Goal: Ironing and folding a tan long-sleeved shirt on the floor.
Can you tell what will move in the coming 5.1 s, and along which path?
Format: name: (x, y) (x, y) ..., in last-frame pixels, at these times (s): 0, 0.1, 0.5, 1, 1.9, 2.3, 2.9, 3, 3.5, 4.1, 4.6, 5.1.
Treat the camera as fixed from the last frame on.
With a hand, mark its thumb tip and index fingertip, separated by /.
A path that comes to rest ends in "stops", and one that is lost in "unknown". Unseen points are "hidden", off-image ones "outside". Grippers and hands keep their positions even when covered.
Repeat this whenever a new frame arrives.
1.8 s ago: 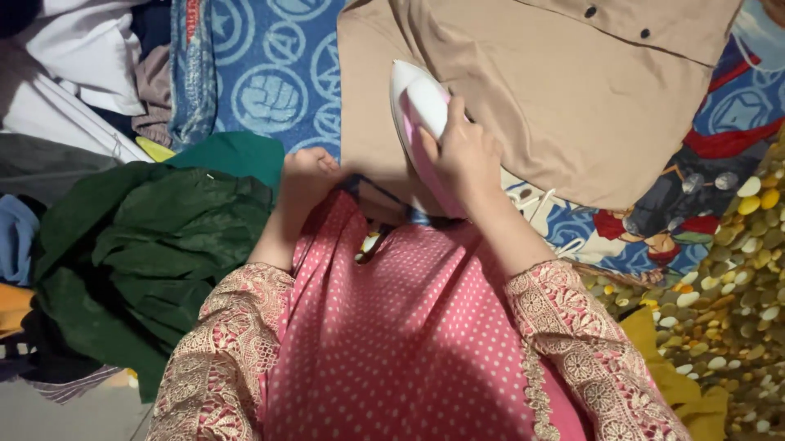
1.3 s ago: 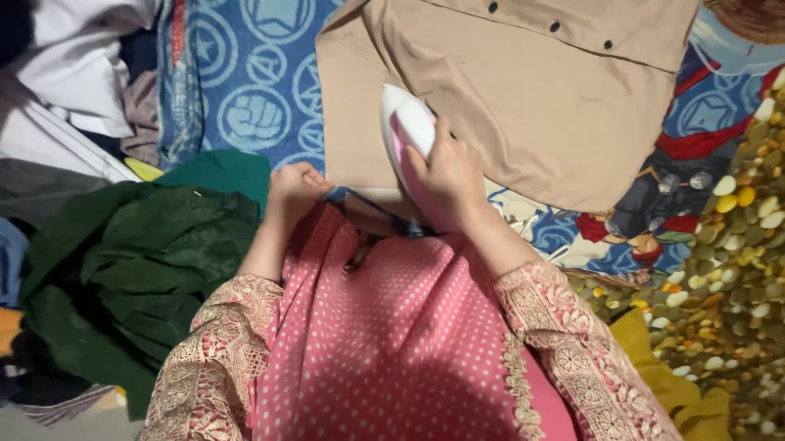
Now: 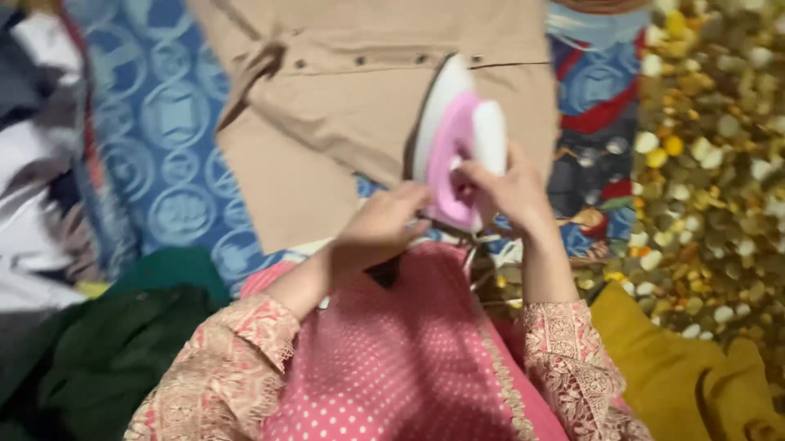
pink and white iron: (456, 145) (539, 129) (638, 137) (640, 123) stops
tan button-up shirt: (368, 92) (368, 92) (368, 92) (368, 92) (402, 89) (382, 85) (418, 151) (421, 223) (403, 145) (346, 98) (337, 84) (340, 84)
left hand: (425, 223)/(430, 198) (482, 230)/(498, 196) (534, 214)/(565, 175) (505, 213)/(523, 185) (243, 150)/(232, 154) (219, 194)/(242, 201) (110, 284)/(96, 235) (73, 296)/(64, 242) outside (231, 135)/(226, 123) (199, 192)/(149, 193) (140, 195)/(149, 200)
right hand: (465, 168)/(470, 147) (526, 159)/(549, 134) (588, 150)/(633, 164) (583, 167)/(615, 184) (514, 194)/(534, 210) (501, 193)/(506, 190) (766, 200)/(782, 189) outside outside (477, 94)/(499, 63) (477, 152)/(506, 145) (525, 131)/(529, 120)

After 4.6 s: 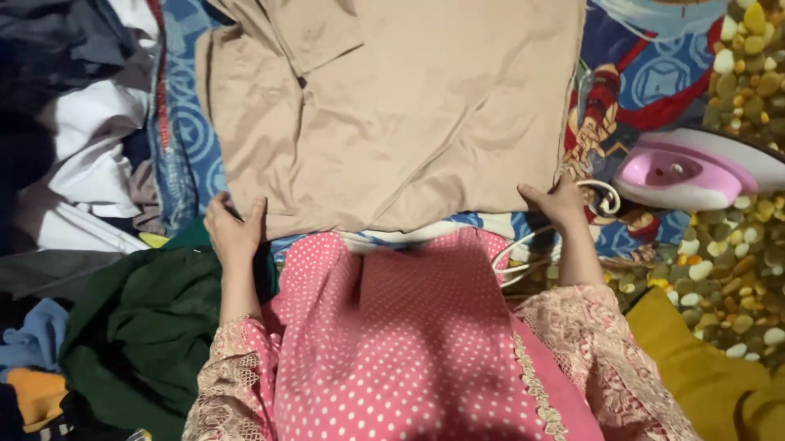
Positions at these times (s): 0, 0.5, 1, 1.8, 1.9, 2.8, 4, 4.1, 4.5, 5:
tan button-up shirt: (399, 110) (404, 117) (405, 133) (412, 143) (412, 136) (412, 130) (401, 122) (402, 122) (407, 119) (407, 117)
left hand: (261, 197)/(217, 192) (213, 199)/(218, 201) (260, 267)/(253, 280) (236, 193)/(247, 211) (251, 194)/(232, 214) (262, 108)/(257, 99) (305, 133)/(269, 115) (302, 132)/(274, 116) (284, 115)/(265, 108) (283, 108)/(264, 106)
right hand: (522, 188)/(551, 183) (574, 180)/(580, 167) (551, 234)/(557, 213) (597, 150)/(626, 142) (559, 135)/(584, 117) (365, 85)/(368, 81) (355, 158)/(357, 135) (359, 156)/(360, 134) (368, 135)/(373, 95) (358, 127)/(364, 109)

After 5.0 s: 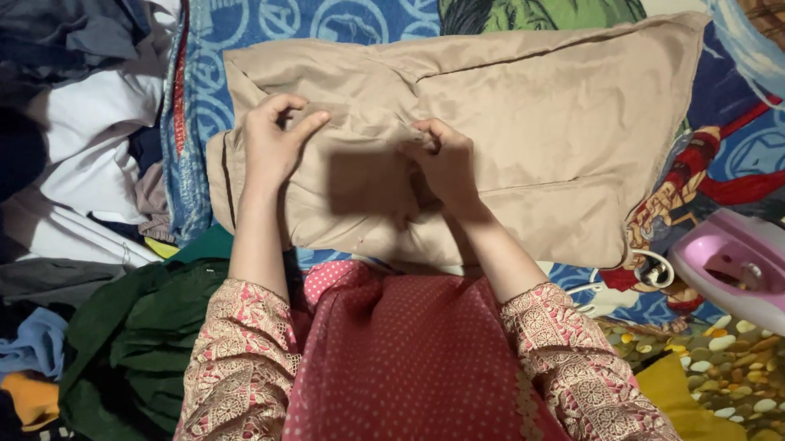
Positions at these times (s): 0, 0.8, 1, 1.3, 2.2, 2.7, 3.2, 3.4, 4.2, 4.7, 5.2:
tan button-up shirt: (460, 145) (460, 147) (469, 146) (457, 151) (469, 140) (509, 100) (506, 164) (546, 212) (473, 114) (453, 148) (455, 139)
left hand: (327, 119)/(306, 112) (297, 105)/(284, 116) (381, 129)/(363, 97) (395, 143)/(378, 117) (349, 130)/(313, 126) (194, 23)/(145, 31) unknown
right hand: (404, 147)/(414, 128) (415, 132)/(416, 131) (417, 134)/(422, 128) (505, 151)/(498, 131) (680, 77)/(701, 61) outside outside outside (659, 210)/(662, 200) (636, 164)/(657, 145) (668, 109)/(675, 117)

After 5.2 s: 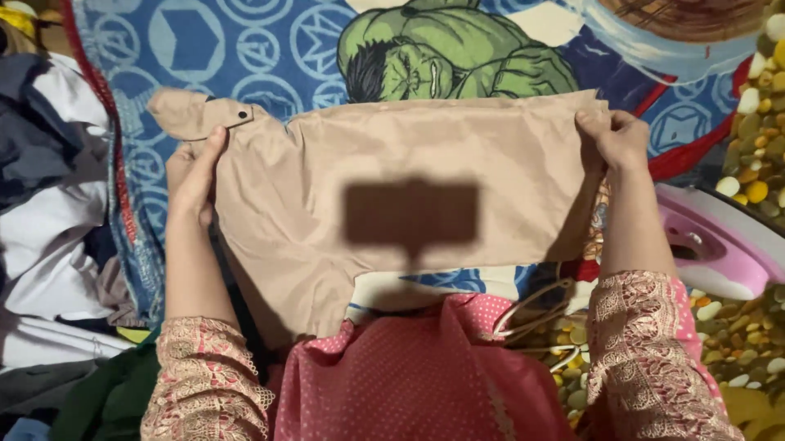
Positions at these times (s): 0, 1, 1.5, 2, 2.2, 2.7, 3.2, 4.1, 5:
tan button-up shirt: (399, 184) (398, 153) (394, 153) (390, 158) (388, 155) (386, 157) (387, 149) (387, 138) (394, 60)
left hand: (217, 129)/(219, 133) (169, 136)/(171, 150) (185, 135)/(166, 136) (175, 125)/(170, 119) (158, 108)/(163, 106) (166, 131)/(164, 159) (225, 175)/(219, 191) (271, 234)/(271, 233) outside
right hand: (583, 115)/(594, 119) (604, 123)/(635, 114) (582, 155)/(608, 152) (573, 173)/(582, 180) (576, 171)/(584, 178) (571, 180)/(579, 184) (574, 179)/(580, 184) (568, 182)/(566, 180) outside

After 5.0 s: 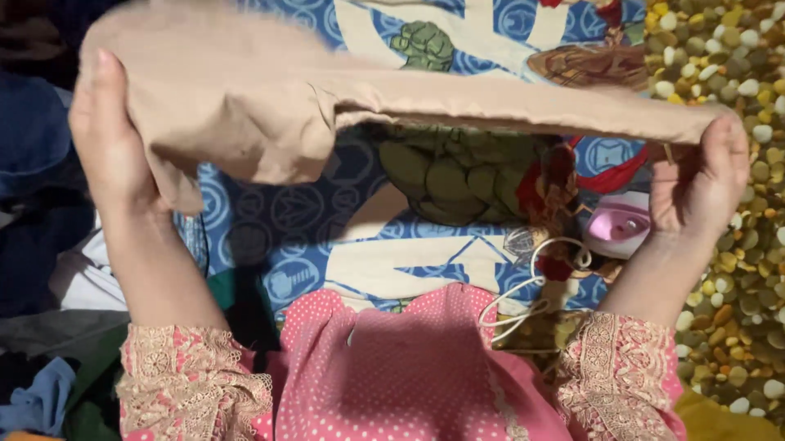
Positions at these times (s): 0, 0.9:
tan button-up shirt: (368, 98) (384, 165)
left hand: (104, 57)/(134, 44) (245, 206)/(234, 217)
right hand: (711, 139)/(699, 136) (527, 208)/(551, 199)

